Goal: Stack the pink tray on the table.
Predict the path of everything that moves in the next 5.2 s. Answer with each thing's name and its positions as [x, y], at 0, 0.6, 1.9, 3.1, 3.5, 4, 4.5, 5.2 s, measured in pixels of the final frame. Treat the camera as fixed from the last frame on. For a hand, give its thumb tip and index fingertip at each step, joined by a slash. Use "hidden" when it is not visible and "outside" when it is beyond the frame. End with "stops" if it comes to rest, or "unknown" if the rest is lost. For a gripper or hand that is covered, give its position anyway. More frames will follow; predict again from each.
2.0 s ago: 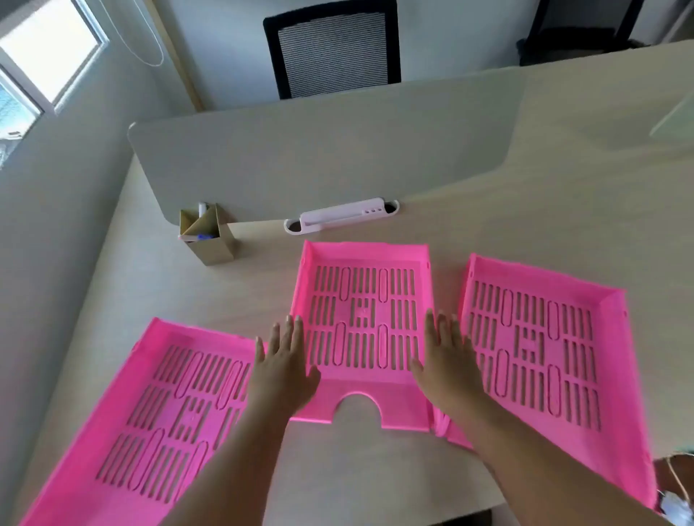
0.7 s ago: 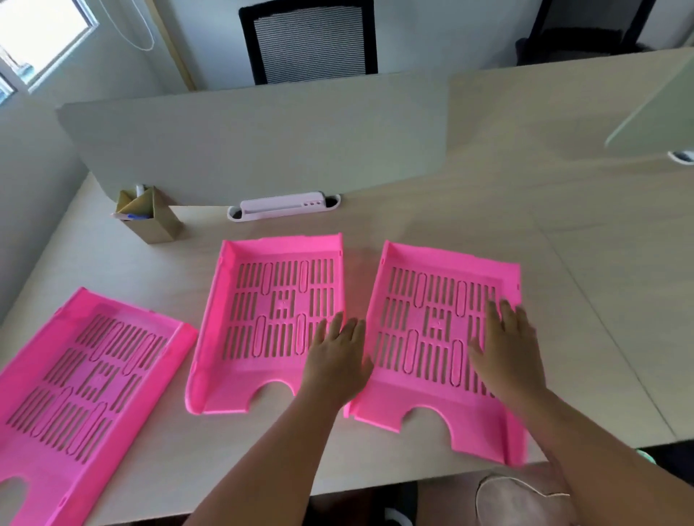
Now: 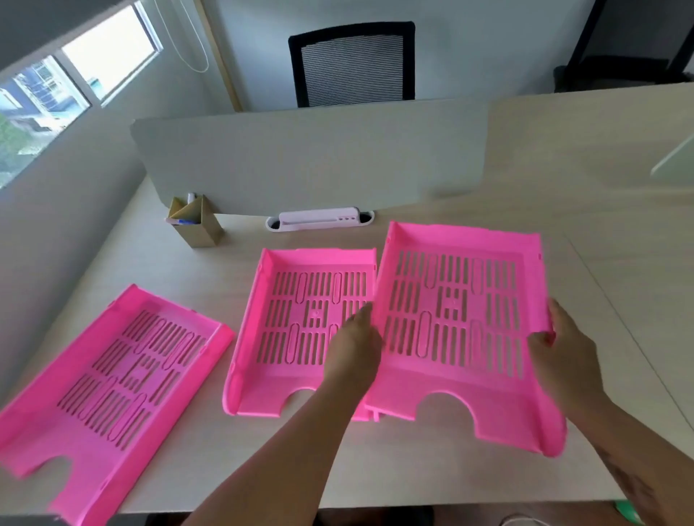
pink plastic letter tray: [452, 314] [304, 311] [316, 313] stops
pink plastic letter tray: [128, 385] [128, 385] [128, 385] [116, 347] [234, 283] [310, 292] [310, 287] [310, 284]
left hand: [366, 323]/[375, 305] [217, 329]/[225, 312] [212, 337]/[228, 351] outside [110, 323]/[107, 336] [212, 334]/[209, 347] [216, 325]/[214, 332] [221, 327]/[217, 333]
right hand: [539, 337]/[534, 299] [367, 312]/[368, 277] [330, 287]/[335, 264] [160, 333]/[175, 321] [291, 300]/[303, 275] [383, 313]/[378, 294] [378, 305]/[381, 282] [376, 297]/[381, 274]

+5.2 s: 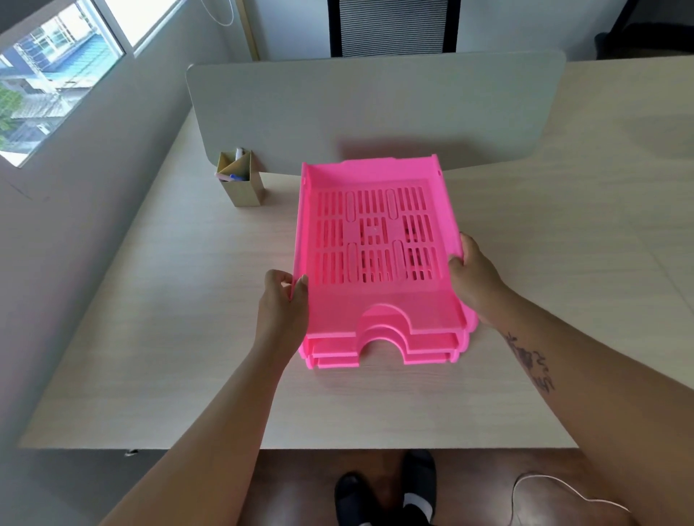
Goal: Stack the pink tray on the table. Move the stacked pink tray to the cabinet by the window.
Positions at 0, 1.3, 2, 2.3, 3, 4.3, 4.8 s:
pink plastic letter tray: [376, 269] [378, 273] [348, 255] [254, 281] hidden hidden hidden
pink plastic letter tray: [377, 293] [379, 298] [354, 287] [275, 314] hidden hidden hidden
pink plastic letter tray: [374, 241] [375, 245] [334, 220] [219, 253] hidden hidden hidden
left hand: [299, 276]/[294, 282] [314, 310]/[318, 307] [259, 293]/[286, 291] [150, 382]/[186, 364] unknown
right hand: [452, 252]/[452, 231] [446, 302]/[439, 305] [423, 266]/[403, 269] [346, 267]/[329, 267] unknown

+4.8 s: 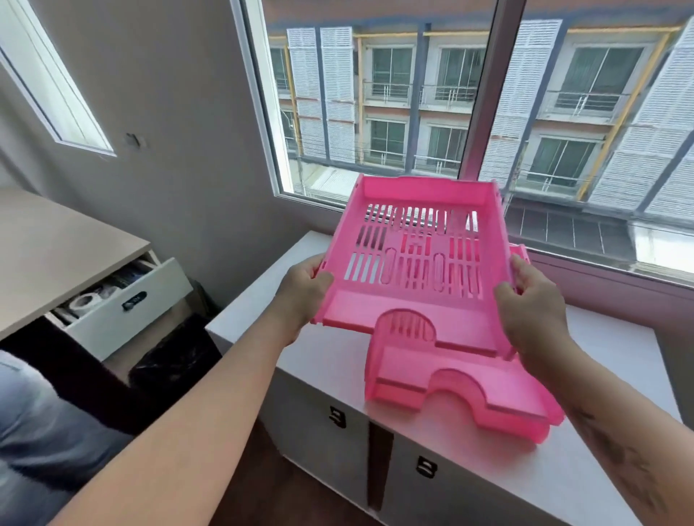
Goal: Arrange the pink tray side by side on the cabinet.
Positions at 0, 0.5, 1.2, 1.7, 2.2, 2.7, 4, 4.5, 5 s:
pink plastic letter tray: [455, 323] [455, 323] [455, 323] [454, 311] [427, 297] [520, 319] [594, 371] [585, 353] [571, 348]
pink plastic letter tray: [453, 349] [453, 349] [453, 349] [453, 349] [453, 349] [453, 349] [438, 315] [439, 305] [429, 307]
pink plastic letter tray: [414, 256] [289, 268] [289, 288] stops
left hand: [328, 273]/[350, 262] [205, 284]/[222, 264] [237, 246]/[236, 236] [390, 301]/[386, 289] [362, 280]/[366, 289] [441, 288]/[444, 294] [513, 403]/[478, 358] [514, 382]/[477, 344] [361, 329]/[326, 294]
right hand: [504, 284]/[507, 254] [335, 287]/[349, 264] [343, 264]/[358, 252] [523, 328]/[531, 319] [496, 340]/[515, 307] [634, 383]/[618, 351] [569, 438]/[577, 400] [559, 405]/[571, 372] [461, 370]/[503, 346]

